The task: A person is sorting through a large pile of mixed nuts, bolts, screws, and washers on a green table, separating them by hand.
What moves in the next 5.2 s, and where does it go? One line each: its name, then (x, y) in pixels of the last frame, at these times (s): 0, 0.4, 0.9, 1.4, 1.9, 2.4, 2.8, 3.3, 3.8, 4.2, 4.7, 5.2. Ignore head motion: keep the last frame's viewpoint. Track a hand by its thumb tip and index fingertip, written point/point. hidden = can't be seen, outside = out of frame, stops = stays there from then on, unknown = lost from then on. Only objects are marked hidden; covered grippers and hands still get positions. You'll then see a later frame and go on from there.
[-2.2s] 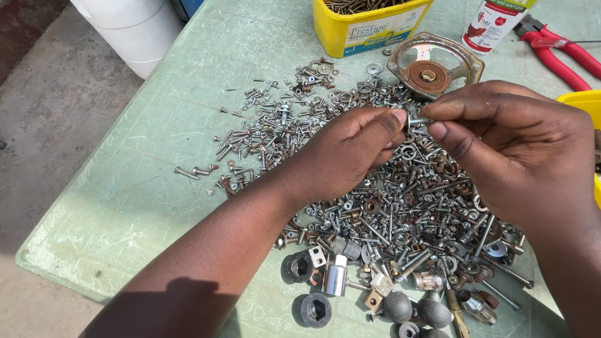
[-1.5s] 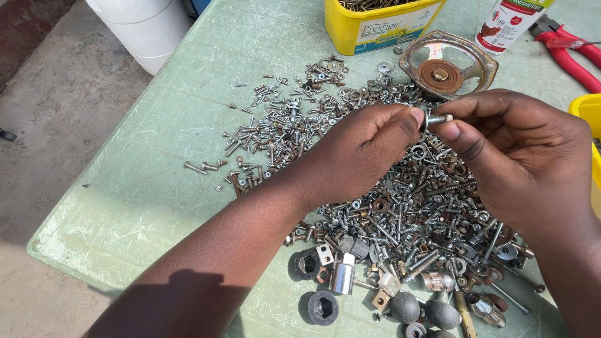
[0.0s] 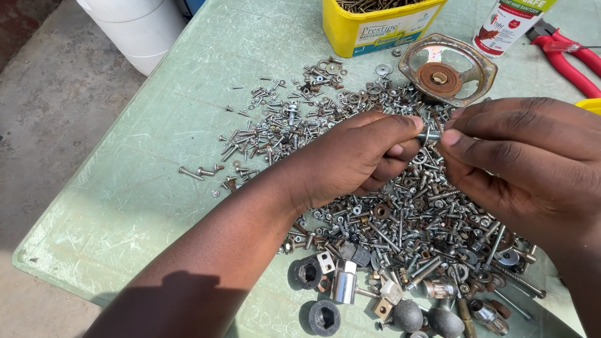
short silver bolt: (427, 137) (398, 75) (390, 80) (379, 81) (451, 70) (493, 122) (489, 156) (499, 168) (497, 172) (497, 175) (437, 174) (428, 149)
flat silver washer: (426, 136) (389, 80) (383, 84) (375, 86) (442, 81) (483, 128) (480, 161) (489, 173) (488, 176) (488, 180) (437, 174) (422, 154)
handful of small silver nuts: hidden hidden hidden (362, 144) (416, 176) outside outside outside outside outside outside hidden
left hand: (419, 122)/(388, 153) (380, 70)/(376, 111) (375, 77)/(372, 115) (368, 82)/(376, 109) (435, 83)/(461, 118) (481, 136)/(461, 164) (478, 167)/(460, 189) (490, 179)/(470, 202) (490, 183)/(471, 203) (492, 188)/(478, 208) (429, 192)/(436, 178) (425, 173)/(414, 171)
right hand: (442, 142)/(449, 146) (454, 133)/(440, 133) (413, 192)/(395, 179) (439, 146)/(440, 164) (432, 111)/(387, 154) outside outside outside/(594, 289) outside/(586, 329) outside (486, 247)/(497, 203) (429, 155)/(435, 160)

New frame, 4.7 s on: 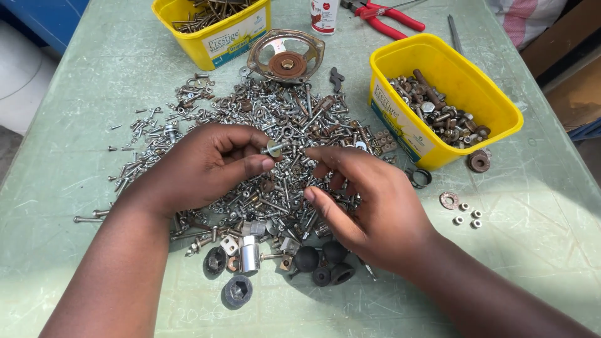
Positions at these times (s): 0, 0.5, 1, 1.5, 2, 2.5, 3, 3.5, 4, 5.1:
short silver bolt: (274, 148) (254, 130) (249, 144) (207, 111) (250, 150) (245, 148) (241, 132) (243, 137) (246, 136) hidden
flat silver washer: (274, 148) (251, 136) (244, 147) hidden hidden hidden hidden hidden hidden hidden
left hand: (270, 166)/(278, 152) (262, 150)/(252, 153) (252, 153)/(246, 152) (210, 117)/(234, 120) (256, 160)/(256, 149) (248, 157)/(250, 157) (246, 141)/(245, 128) (245, 143)/(246, 143) (240, 145)/(238, 143) (246, 151)/(225, 176)
right hand: (309, 194)/(308, 156) (256, 135)/(265, 137) (252, 149)/(256, 144) (325, 130)/(306, 129) (298, 202)/(290, 185) (286, 171)/(285, 173) (254, 136)/(247, 112) (248, 139)/(277, 142) (261, 141)/(254, 126) (256, 142)/(276, 141)

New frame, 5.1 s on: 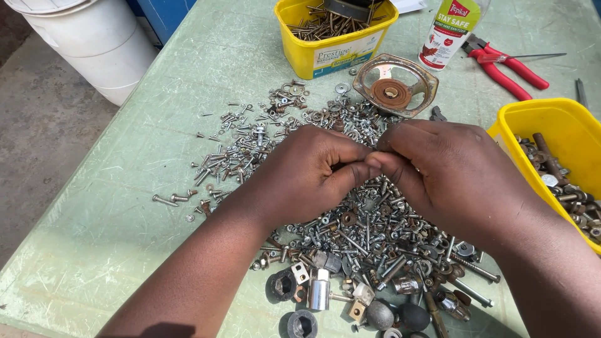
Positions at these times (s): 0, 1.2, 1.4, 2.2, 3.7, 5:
short silver bolt: hidden (381, 195) (371, 170) (354, 139) (359, 156) (362, 174)
left hand: (379, 169)/(347, 186) (383, 215)/(387, 212) (371, 183)/(385, 184) (360, 149)/(359, 142) (361, 164)/(360, 167) (362, 183)/(364, 182)
right hand: (378, 159)/(395, 163) (540, 292)/(535, 276) (546, 296)/(532, 272) (382, 210)/(395, 168) (427, 223)/(433, 179) (435, 228)/(442, 182)

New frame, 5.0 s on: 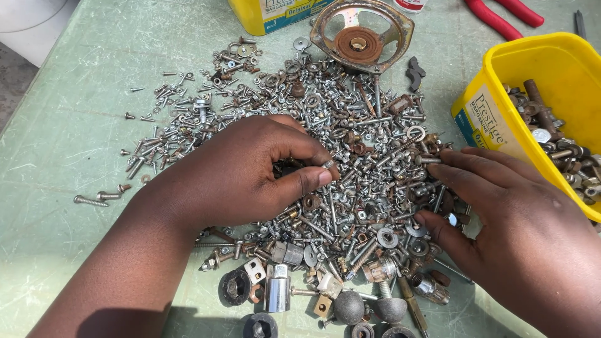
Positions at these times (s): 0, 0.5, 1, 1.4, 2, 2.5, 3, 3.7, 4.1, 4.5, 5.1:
short silver bolt: (328, 165) (320, 147) (302, 119) (298, 120) (299, 120) (304, 129) (342, 163) (343, 162) (348, 162) (349, 172) (350, 174)
left hand: (327, 178)/(332, 173) (320, 160)/(332, 162) (299, 130)/(313, 146) (292, 128)/(307, 146) (308, 131)/(276, 151) (306, 143)/(293, 163) (340, 174)/(355, 176) (346, 175)/(359, 168) (348, 172)/(366, 164) (350, 182)/(365, 179) (352, 184)/(364, 182)
right hand: (421, 218)/(429, 162) (425, 215)/(399, 165) (417, 212)/(397, 175) (414, 216)/(389, 189) (394, 243)/(367, 203) (472, 177)/(445, 167) (501, 145)/(477, 149) (518, 136)/(497, 128) (487, 150)/(478, 136) (395, 207)/(392, 175) (334, 318)/(329, 216)

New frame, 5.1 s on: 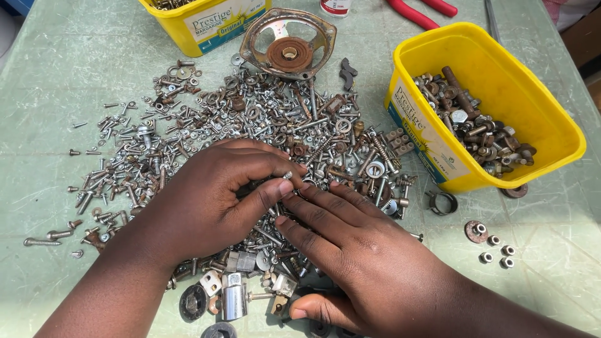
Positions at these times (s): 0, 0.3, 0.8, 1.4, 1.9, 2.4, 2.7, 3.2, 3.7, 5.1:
short silver bolt: (287, 176) (280, 169) (247, 138) hidden hidden hidden hidden hidden hidden hidden
left hand: (288, 185)/(303, 180) (284, 179)/(276, 187) (253, 151)/(260, 144) (242, 124)/(246, 138) (199, 101)/(216, 119) (182, 90)/(202, 113) (191, 99)/(209, 122) (221, 121)/(206, 140) (253, 146)/(225, 160) (251, 134)/(235, 146)
right hand: (289, 315)/(276, 218) (300, 301)/(301, 212) (329, 267)/(336, 204) (330, 202)/(333, 178) (332, 193)/(330, 168) (306, 141)/(264, 138) (317, 161)/(291, 168) (333, 155)/(306, 146) (340, 145)/(307, 139) (379, 77)/(352, 72)

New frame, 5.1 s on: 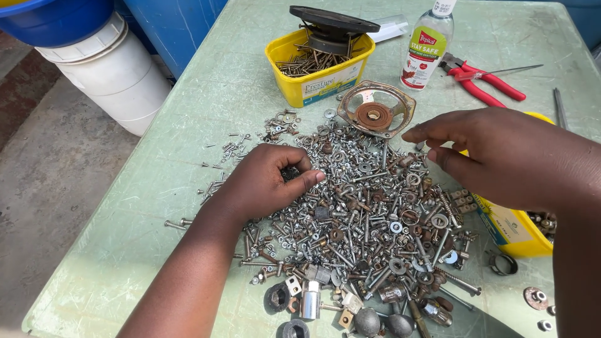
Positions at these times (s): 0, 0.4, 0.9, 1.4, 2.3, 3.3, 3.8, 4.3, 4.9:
left hand: (321, 177)/(306, 184) (314, 164)/(318, 162) (314, 160)/(312, 164) (285, 129)/(285, 160) (289, 132)/(287, 158) (286, 177)/(280, 199) (286, 180)/(281, 198) (284, 171)/(274, 194) (256, 136)/(235, 161)
right hand: (431, 151)/(409, 142) (433, 146)/(406, 139) (427, 150)/(403, 140) (376, 201)/(369, 173) (354, 176)/(352, 173) (350, 205)/(342, 197) (369, 193)/(359, 185) (305, 222)/(284, 212) (325, 215)/(318, 211)

